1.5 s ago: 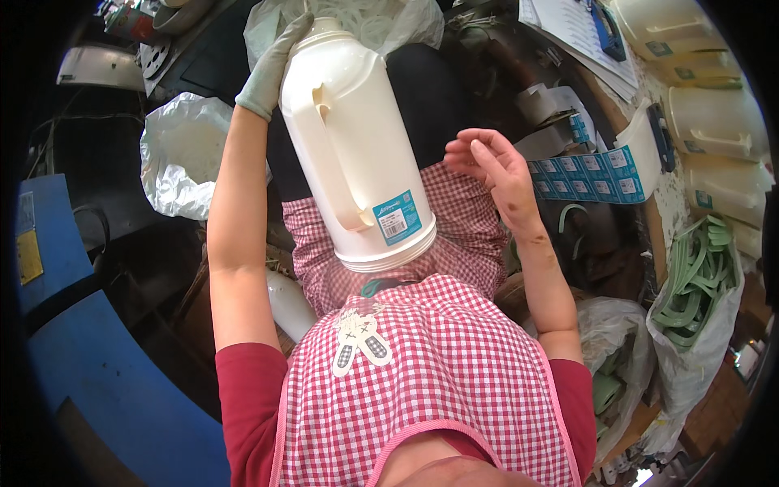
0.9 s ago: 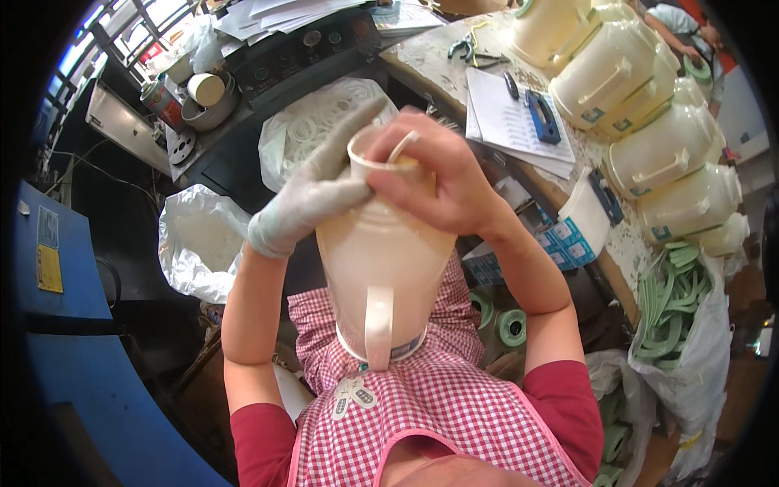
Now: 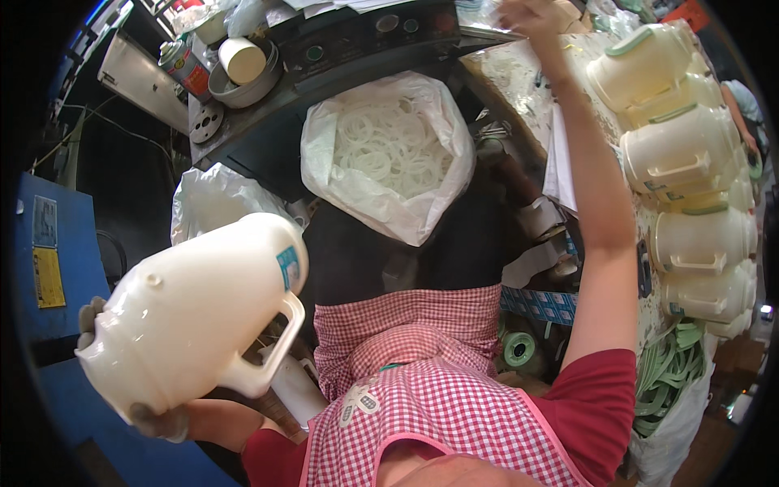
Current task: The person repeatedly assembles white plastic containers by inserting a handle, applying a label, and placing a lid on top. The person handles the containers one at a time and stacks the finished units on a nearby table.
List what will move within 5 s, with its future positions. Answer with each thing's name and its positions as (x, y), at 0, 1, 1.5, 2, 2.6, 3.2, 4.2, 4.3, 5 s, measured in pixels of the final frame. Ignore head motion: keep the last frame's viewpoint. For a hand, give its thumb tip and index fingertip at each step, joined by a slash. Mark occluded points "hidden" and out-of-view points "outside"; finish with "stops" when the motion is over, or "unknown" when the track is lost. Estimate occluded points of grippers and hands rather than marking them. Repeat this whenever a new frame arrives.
white plastic jug shell: (195, 314) (306, 283) (309, 286) (307, 288) (315, 280) (224, 327) (374, 272) (373, 272) (399, 266)
translucent sealing ring: hidden (449, 276) (391, 314) hidden hidden hidden hidden hidden hidden
left hand: (145, 367)/(96, 304) (368, 324)/(330, 282) (370, 328)/(330, 284) (379, 343)/(350, 298) (391, 339)/(371, 299) (249, 443)/(181, 336) (404, 152)/(386, 140) (405, 152)/(387, 141) (374, 247)/(377, 201)
right hand: (502, 24)/(494, 19) (457, 297)/(453, 281) (395, 350)/(370, 322) (373, 351)/(346, 336) (389, 362)/(379, 353) (581, 153)/(580, 139) (595, 159)/(604, 164) (594, 159)/(603, 164) (554, 182)/(563, 193)

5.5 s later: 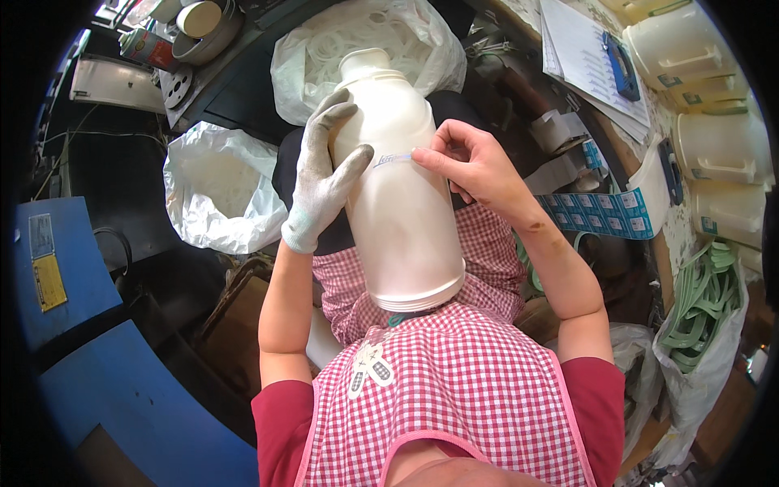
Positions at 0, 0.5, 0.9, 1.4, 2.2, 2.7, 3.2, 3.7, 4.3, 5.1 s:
white plastic jug shell: (397, 189) (397, 186) (393, 185) (364, 67) hidden hidden hidden hidden hidden hidden
white plastic jug shell: hidden hidden hidden hidden (677, 22) (422, 95) (393, 74) (424, 179) (423, 184) (398, 160)
small black knife: hidden (430, 135) (582, 31) (603, 42) stops
left hand: (367, 154)/(352, 107) (367, 166)/(349, 112) (377, 52)/(356, 56) (176, 170)/(194, 116) (128, 55)/outside unknown
right hand: (418, 158)/(437, 161) (405, 156)/(436, 134) (571, 32)/(590, 23) (566, 22)/(527, 14) unknown

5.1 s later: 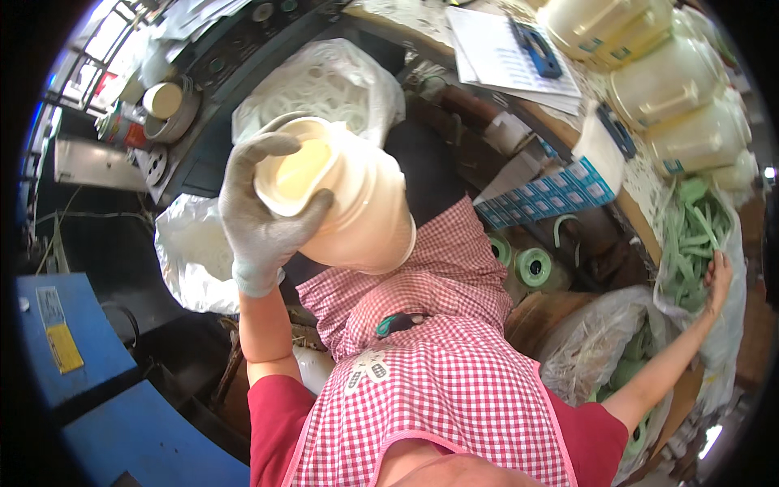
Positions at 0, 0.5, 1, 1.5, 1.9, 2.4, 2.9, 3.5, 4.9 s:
white plastic jug shell: (341, 195) (356, 227) (341, 246) (357, 255) (353, 261) (473, 241) (480, 263) (300, 246) outside
white plastic jug shell: (312, 368) (312, 368) (312, 368) (312, 368) (312, 368) (312, 368) (312, 368) (312, 368) (360, 385)
green plastic carry handle: hidden (386, 51) (351, 102) (362, 104) (317, 138) (412, 104) (436, 92) (86, 289) hidden
left hand: (317, 196)/(285, 147) (236, 139)/(298, 104) (347, 240)/(278, 152) (382, 290)/(329, 215) (397, 321)/(323, 213) (301, 165)/(342, 150) (324, 187)/(351, 177) (162, 176)/(193, 155) (312, 357)/(305, 367)
right hand: (719, 257)/(716, 256) (529, 167)/(504, 159) (410, 122)/(387, 116) (428, 138)/(404, 128) (401, 146)/(379, 141) (443, 135)/(419, 131) (438, 168)/(420, 166) (377, 138)/(374, 138) (542, 12)/(549, 0)

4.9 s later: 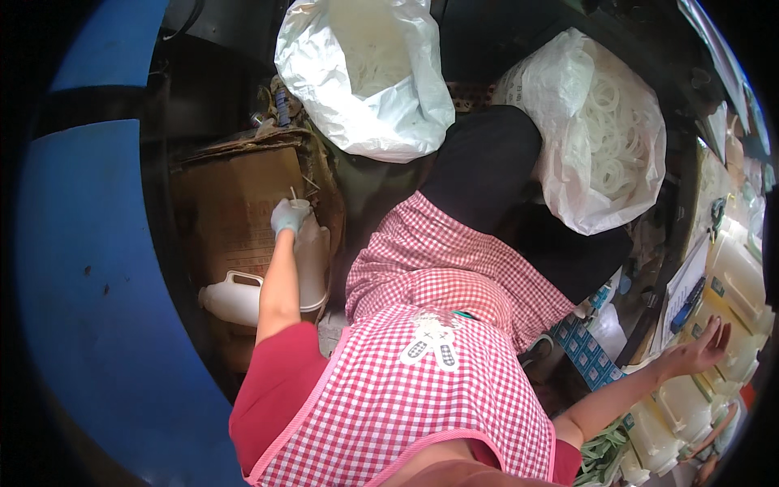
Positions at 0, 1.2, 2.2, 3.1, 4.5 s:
white plastic jug shell: (309, 262) (558, 288) (376, 127) (469, 177) (559, 283)
white plastic scrap strip: (293, 194) (684, 406) hidden hidden hidden
left hand: (309, 208)/(291, 206) (583, 410)/(672, 341) (441, 190)/(403, 34) (535, 320)/(604, 285) (626, 218)/(605, 221)
right hand: (715, 323)/(723, 323) (679, 402)/(682, 380) (634, 144)/(641, 145) (534, 330)/(546, 317) (601, 389)/(608, 387)

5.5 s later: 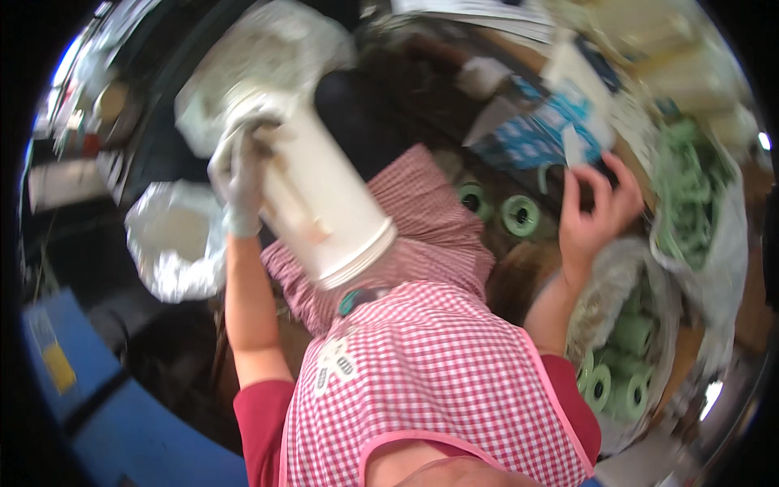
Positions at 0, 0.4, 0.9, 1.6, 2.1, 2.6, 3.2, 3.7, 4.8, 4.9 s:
white plastic jug shell: (310, 189) (295, 188) (296, 188) (298, 189) (301, 187) (273, 207) (312, 180) stops
blue barcode label: (575, 146) (361, 227) (356, 229) (353, 231) (345, 232) hidden hidden hidden hidden hidden
left hand: (243, 131)/(267, 120) (239, 134)/(267, 159) (238, 138)/(267, 161) (237, 139)/(266, 159) (244, 144)/(266, 155) (105, 161)/(133, 98) (246, 76)/(245, 86) (237, 84)/(240, 86) stops
right hand: (572, 172)/(580, 170) (371, 220)/(375, 196) (365, 223)/(366, 199) (358, 228)/(360, 206) (360, 199)/(354, 205) (345, 153)/(343, 195) outside outside stops

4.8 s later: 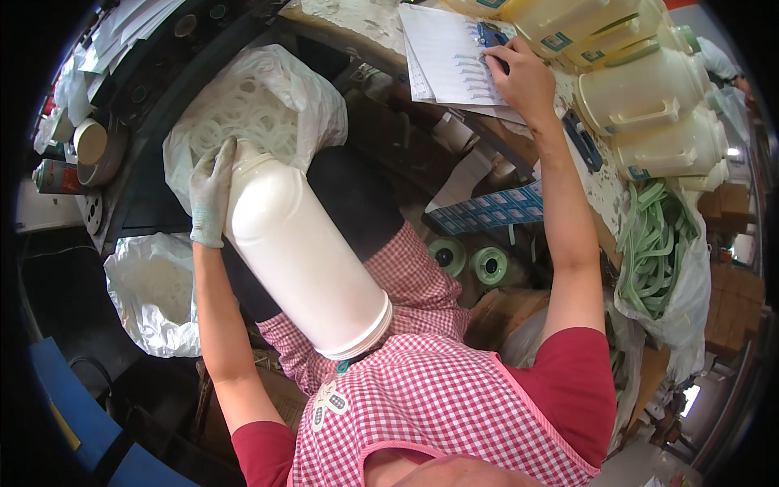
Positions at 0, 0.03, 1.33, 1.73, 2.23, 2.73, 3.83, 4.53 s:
white plastic jug shell: hidden hidden hidden hidden hidden hidden (327, 181) (313, 224)
white plastic jug shell: (307, 253) (307, 254) (296, 257) (301, 255) (278, 290) (185, 199) hidden hidden
small black knife: (505, 51) (505, 52) (317, 219) (323, 171) (480, 52) stops
small shiny logo sticker: hidden hidden (286, 230) (275, 236) (280, 339) hidden hidden hidden
left hand: (230, 144)/(233, 141) (231, 143)/(234, 140) (270, 241)/(229, 201) (244, 252)/(219, 208) (146, 204)/(142, 224) (192, 352)/(214, 284) unknown
right hand: (488, 61)/(487, 55) (487, 60)/(487, 54) (300, 227)/(326, 212) (319, 176)/(347, 146) (420, 193)/(415, 226) outside (262, 27)/(265, 0) (291, 58)/(268, 48)

